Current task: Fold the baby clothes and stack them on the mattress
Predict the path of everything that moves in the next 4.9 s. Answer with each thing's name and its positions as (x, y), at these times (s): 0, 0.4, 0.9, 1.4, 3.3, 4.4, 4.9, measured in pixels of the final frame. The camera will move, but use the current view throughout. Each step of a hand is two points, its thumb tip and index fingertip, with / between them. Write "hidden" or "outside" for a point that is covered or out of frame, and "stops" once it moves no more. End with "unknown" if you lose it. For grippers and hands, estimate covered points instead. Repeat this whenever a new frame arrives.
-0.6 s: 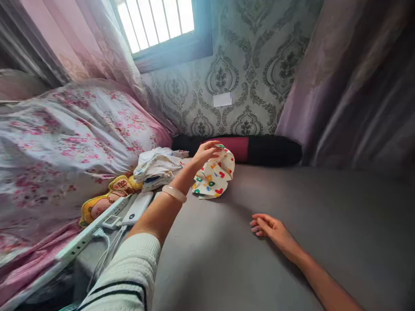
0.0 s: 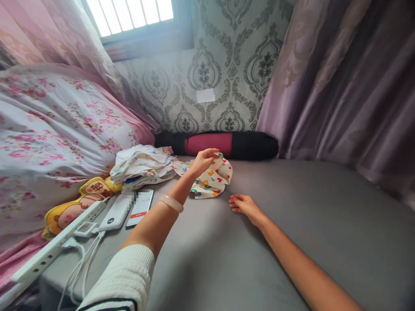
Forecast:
white baby shirt with colorful letters: (213, 179) (208, 179) (214, 181) (232, 178) (248, 174) (256, 150) (257, 142)
left hand: (214, 160)/(220, 151) (210, 156)/(213, 149) (204, 153)/(205, 152) (208, 156)/(211, 155) unknown
right hand: (231, 199)/(230, 198) (218, 184)/(218, 182) (231, 182)/(232, 179) (265, 161)/(259, 160) (309, 117)/(299, 124) (320, 85)/(307, 90) (310, 99)/(302, 101)

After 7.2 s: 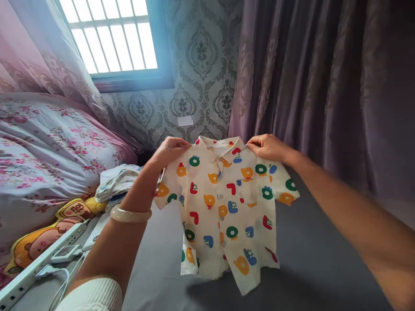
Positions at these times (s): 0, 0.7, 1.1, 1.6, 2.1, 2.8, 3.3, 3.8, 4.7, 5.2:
left hand: (193, 147)/(192, 150) (198, 173)/(200, 174) (200, 178)/(202, 179) (202, 178)/(204, 179) (203, 181)/(203, 181) (193, 186)/(190, 189) (188, 186)/(185, 187) (182, 184)/(182, 183) (201, 180)/(203, 177) (203, 181)/(204, 180)
right hand: (246, 146)/(246, 150) (237, 172)/(237, 175) (235, 176)/(235, 180) (233, 179)/(233, 181) (233, 180)/(233, 182) (250, 188)/(249, 189) (255, 184)/(254, 185) (255, 184)/(255, 184) (230, 179)/(230, 178) (229, 179)/(227, 178)

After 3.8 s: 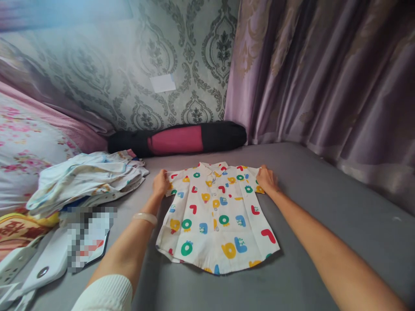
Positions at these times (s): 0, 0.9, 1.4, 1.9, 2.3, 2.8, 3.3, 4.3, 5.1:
left hand: (168, 176)/(168, 173) (191, 168)/(195, 164) (195, 169)/(196, 167) (191, 170)/(192, 168) (187, 180)/(183, 173) (196, 207)/(199, 195) (194, 250)/(200, 225) (206, 253)/(210, 249) (168, 220)/(165, 216)
right hand: (261, 171)/(260, 170) (229, 165)/(229, 164) (227, 165)/(225, 163) (227, 167)/(226, 165) (235, 177)/(236, 170) (224, 200)/(223, 188) (227, 238)/(222, 215) (232, 254)/(224, 255) (266, 221)/(263, 213)

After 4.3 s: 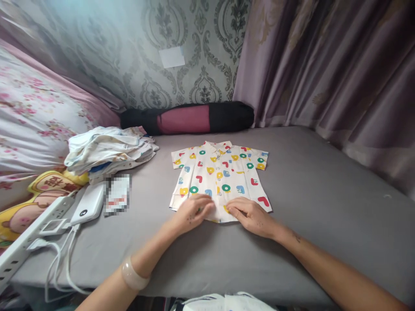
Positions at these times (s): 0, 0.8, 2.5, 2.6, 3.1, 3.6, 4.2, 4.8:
white baby shirt with colorful letters: (220, 179) (220, 179) (218, 180) (218, 179) (222, 180) (221, 180) (218, 180) (212, 184)
left hand: (210, 207)/(214, 206) (178, 185)/(175, 183) (266, 157)/(264, 159) (262, 154)/(262, 155) (244, 145)/(242, 141) (228, 149)/(226, 147) (223, 150)/(221, 150) (223, 154)/(221, 149)
right hand: (232, 208)/(225, 210) (264, 191)/(263, 185) (268, 187)/(267, 192) (267, 187)/(267, 192) (260, 190)/(263, 197) (256, 195)/(254, 188) (251, 199)/(246, 200) (241, 178)/(238, 168)

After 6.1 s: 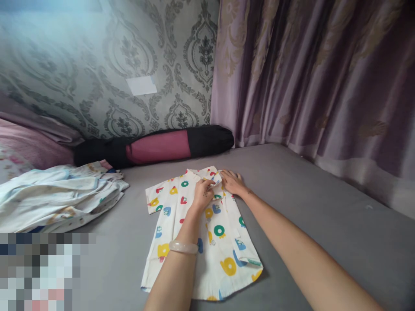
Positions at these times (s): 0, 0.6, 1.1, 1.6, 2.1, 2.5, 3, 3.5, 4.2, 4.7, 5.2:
left hand: (209, 191)/(215, 184) (202, 179)/(206, 180) (198, 182)/(201, 181) (195, 210)/(196, 200) (184, 245)/(178, 224) (173, 244)/(172, 227) (162, 242)/(158, 231) (155, 245)/(152, 246) (153, 244)/(151, 253) (155, 248)/(150, 249) (153, 247)/(150, 249)
right hand: (223, 178)/(219, 172) (214, 175)/(217, 167) (207, 182)/(214, 173) (208, 182)/(214, 174) (204, 182)/(209, 173) (203, 185)/(207, 176) (206, 178)/(209, 171) (205, 180)/(208, 172) (204, 184)/(207, 176) (205, 183)/(206, 176) (209, 190)/(211, 181)

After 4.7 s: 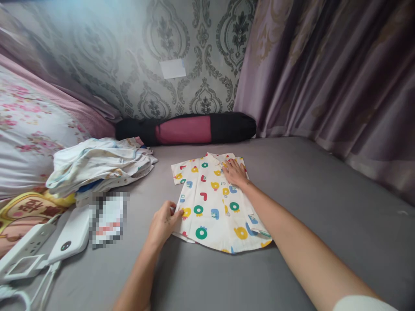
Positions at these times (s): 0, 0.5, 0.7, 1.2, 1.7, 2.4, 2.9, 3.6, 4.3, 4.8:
left hand: (182, 210)/(177, 210) (180, 208)/(177, 211) (180, 208)/(177, 210) (180, 204)/(179, 208) (179, 209)/(177, 210) (175, 210)/(174, 210) (165, 209)/(167, 210) (167, 207)/(170, 209) (171, 207)/(173, 209) (171, 207)/(174, 209)
right hand: (224, 167)/(225, 161) (228, 173)/(230, 166) (228, 173)/(230, 165) (207, 168)/(210, 160) (204, 163)/(207, 157) (201, 163)/(205, 157) (171, 175)/(175, 172) (190, 166)/(189, 168) (214, 167)/(215, 167) (219, 173)/(222, 172)

